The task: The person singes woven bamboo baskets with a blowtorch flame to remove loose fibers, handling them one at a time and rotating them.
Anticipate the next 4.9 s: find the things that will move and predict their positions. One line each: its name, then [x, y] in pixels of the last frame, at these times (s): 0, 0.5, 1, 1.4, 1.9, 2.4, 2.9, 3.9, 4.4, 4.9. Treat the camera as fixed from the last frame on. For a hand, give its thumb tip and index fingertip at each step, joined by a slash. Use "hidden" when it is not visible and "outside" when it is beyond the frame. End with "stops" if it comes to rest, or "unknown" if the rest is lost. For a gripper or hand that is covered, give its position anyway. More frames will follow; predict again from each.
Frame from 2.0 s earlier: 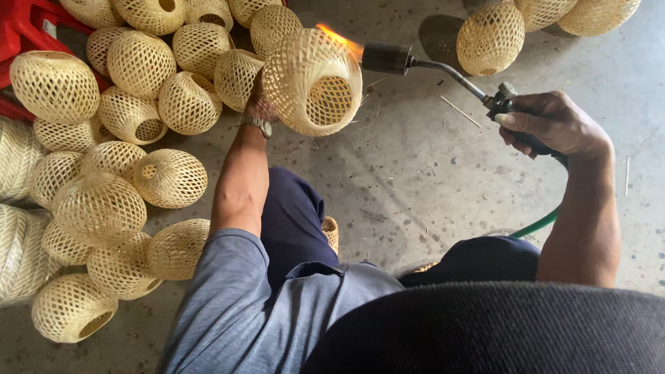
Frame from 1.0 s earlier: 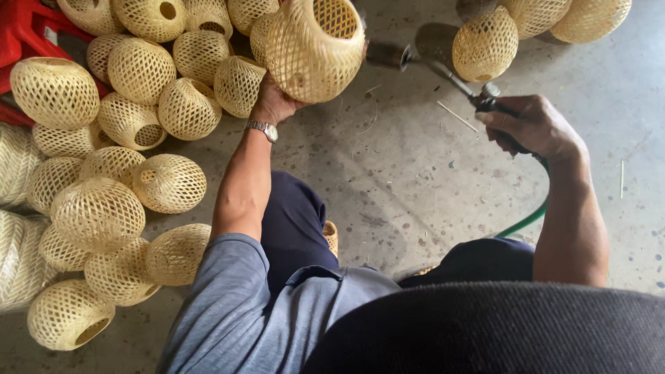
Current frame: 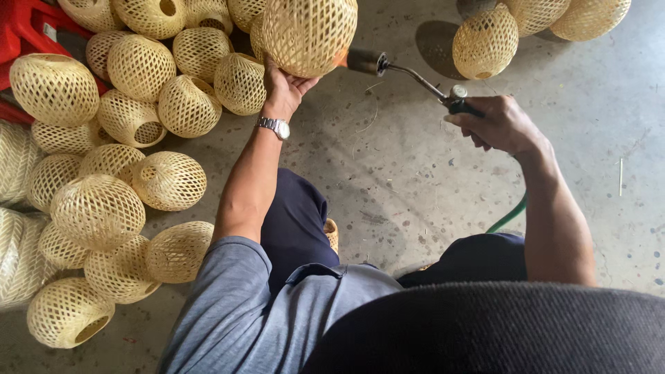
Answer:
gas blowtorch with green hose: [447, 100] [453, 90] [450, 88] [440, 95] [446, 87] [457, 88] [461, 89] [455, 94] [447, 98] [472, 68]
woven bamboo basket: [309, 31] [316, 32] [313, 32] [306, 29] [309, 33] [316, 48] [311, 52] [306, 46] [306, 54] [358, 67]
left hand: [264, 52]/[292, 55] [266, 47]/[287, 53] [265, 46]/[272, 44] [274, 48]/[264, 27] [288, 41]/[279, 48] [273, 46]/[277, 37] [258, 53]/[275, 47] [255, 55]/[271, 43] [256, 49]/[274, 64] [315, 61]/[336, 65]
right hand: [453, 116]/[458, 121] [456, 106]/[461, 116] [450, 109]/[456, 115] [444, 113]/[451, 117] [444, 106]/[450, 111] [457, 105]/[463, 116] [462, 107]/[470, 118] [457, 112]/[465, 122] [451, 114]/[460, 123] [451, 86]/[464, 102]

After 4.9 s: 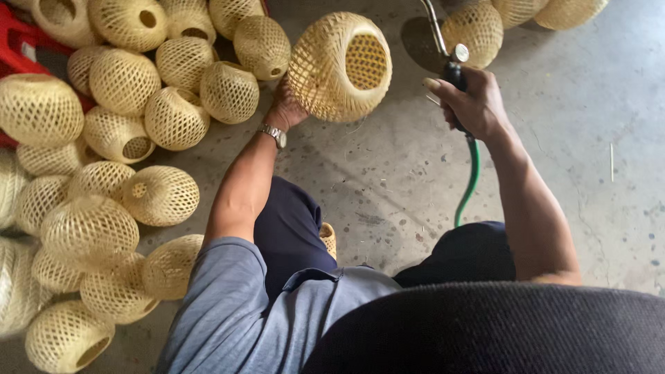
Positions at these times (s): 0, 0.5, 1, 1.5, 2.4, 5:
gas blowtorch with green hose: [449, 62] [438, 70] [437, 78] [454, 77] [430, 88] [462, 65]
woven bamboo basket: [340, 68] [380, 102] [391, 111] [331, 52] [299, 34] [289, 49]
left hand: [296, 65]/[318, 67] [341, 83]/[361, 88] [409, 141]/[425, 122] [335, 68]/[327, 77] [260, 39]/[269, 47] [234, 42]/[235, 33]
right hand: [430, 82]/[444, 96] [415, 93]/[437, 95] [422, 99]/[442, 106] [448, 88]/[459, 108] [428, 107]/[436, 116] [462, 87]/[465, 102]

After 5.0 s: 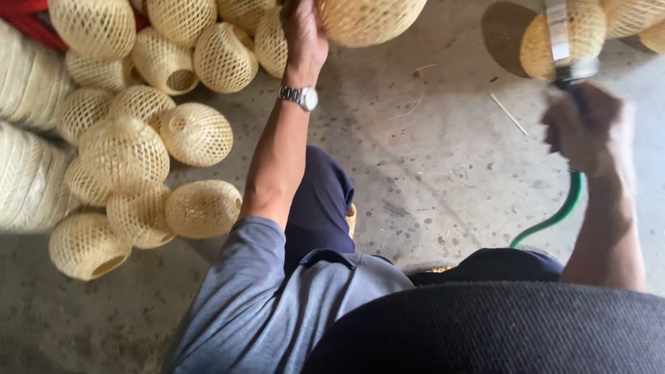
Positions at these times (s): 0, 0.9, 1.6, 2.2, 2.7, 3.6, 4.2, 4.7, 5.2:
gas blowtorch with green hose: [564, 73] [511, 83] [513, 99] [526, 104] [556, 106] [527, 92] [515, 93] [535, 100] [532, 104]
woven bamboo basket: [369, 12] [371, 13] [349, 10] [357, 38] [339, 49] outside outside [346, 12] [349, 35]
left hand: outside [355, 4]/outside outside [316, 7]/[320, 13] [293, 11]/[309, 13] [304, 11]/outside [299, 14]/[312, 3] [285, 6]/[302, 1] [292, 4]/outside
right hand: [555, 98]/[551, 115] [501, 103]/[509, 121] [516, 117]/[517, 134] [533, 122]/[536, 139] [563, 123]/[567, 146] [528, 116]/[531, 136] [517, 111]/[516, 127] [540, 118]/[544, 139] [536, 125]/[540, 142]

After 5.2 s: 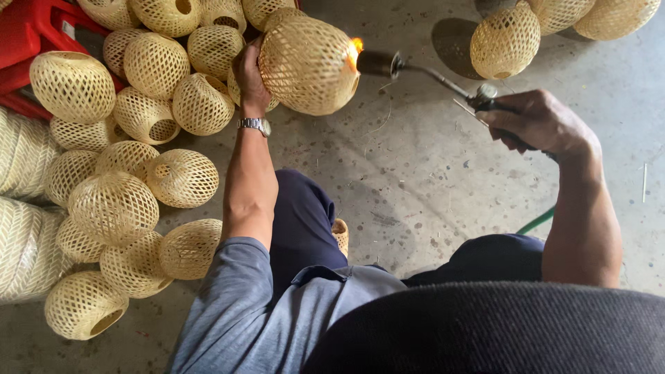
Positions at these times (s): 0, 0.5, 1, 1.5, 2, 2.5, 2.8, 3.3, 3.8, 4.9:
gas blowtorch with green hose: [474, 101] [483, 92] [459, 97] [470, 100] [475, 91] [475, 92] [461, 95] [597, 69] [616, 89] hidden
woven bamboo basket: [309, 65] [294, 53] [305, 33] [311, 53] [318, 76] [315, 33] [338, 68] [326, 124] [413, 43] [413, 43]
woven bamboo basket: [239, 84] [239, 84] [239, 84] [239, 84] [239, 84] [239, 84] [239, 84] [239, 84] [239, 84] [236, 58]
left hand: [251, 45]/[269, 36] [243, 48]/[266, 38] [256, 40]/[260, 26] [256, 40]/[264, 27] [261, 46]/[278, 39] [264, 38]/[268, 25] [312, 44]/[298, 31] [344, 121]/[349, 95] [382, 118]/[394, 91] [299, 71]/[297, 69]
right hand: [480, 118]/[489, 133] [488, 108]/[496, 126] [464, 113]/[475, 130] [475, 114]/[485, 129] [480, 105]/[491, 124] [478, 106]/[488, 126] [469, 110]/[477, 125] [581, 86]/[582, 107] [604, 100]/[603, 119] [587, 159]/[590, 185]

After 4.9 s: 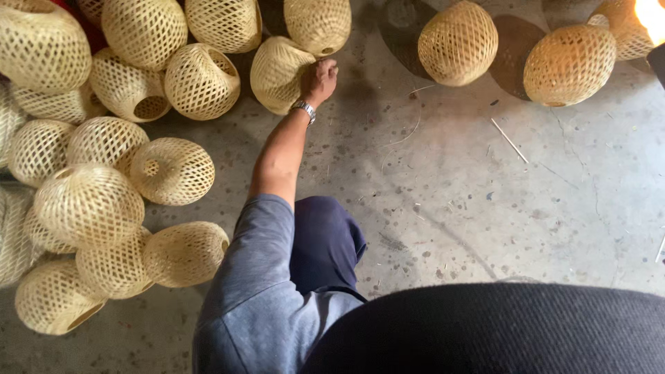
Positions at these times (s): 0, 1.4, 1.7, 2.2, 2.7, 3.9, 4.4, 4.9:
gas blowtorch with green hose: hidden outside outside [574, 210] [569, 209] [644, 235] [641, 226] [633, 224]
woven bamboo basket: [317, 22] [335, 41] [400, 62] [411, 58] [423, 69] [408, 112] [409, 69] [414, 62]
woven bamboo basket: [284, 75] [269, 206] stops
left hand: [337, 68]/[334, 64] [314, 43]/[311, 36] [357, 62]/[357, 48] [358, 59]/[370, 54] [396, 80]/[391, 75] [362, 84]/[382, 73] [354, 72]/[375, 67] [356, 74]/[377, 60]
right hand: [655, 237]/[649, 264] [654, 203]/[651, 215] [644, 224]/[639, 233] [571, 230]/[576, 239] [572, 227]/[570, 233] [647, 258]/[642, 276] [644, 248]/[636, 264] [635, 244]/[628, 261]

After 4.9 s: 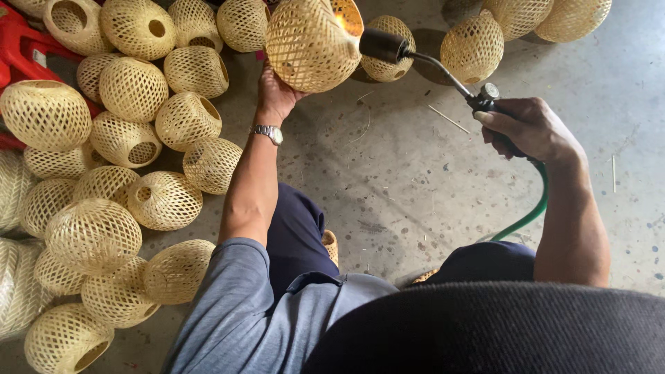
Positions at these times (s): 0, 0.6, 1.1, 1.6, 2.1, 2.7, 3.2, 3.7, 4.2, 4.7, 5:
gas blowtorch with green hose: [474, 101] [460, 103] [477, 105] [474, 100] [464, 101] [446, 98] [471, 101] [474, 101] [483, 73] [462, 94] [447, 96]
woven bamboo basket: [314, 43] [313, 46] [309, 54] [318, 61] [307, 41] [320, 42] [322, 63] [299, 39] [387, 92] [418, 124] [416, 127]
left hand: [271, 59]/[287, 47] [262, 54]/[283, 53] [263, 58]/[269, 43] [267, 49]/[284, 64] [269, 57]/[296, 55] [279, 49]/[293, 62] [273, 52]/[283, 40] [266, 59]/[287, 55] [346, 80]/[367, 81] [366, 82]/[365, 87] [419, 157]/[431, 131]
right hand: [478, 114]/[486, 133] [465, 122]/[477, 136] [482, 117]/[493, 137] [477, 117]/[489, 136] [469, 115]/[479, 131] [448, 115]/[458, 126] [477, 114]/[485, 131] [482, 111]/[488, 130] [455, 100]/[478, 100] [452, 113]/[467, 113] [447, 118]/[460, 111]

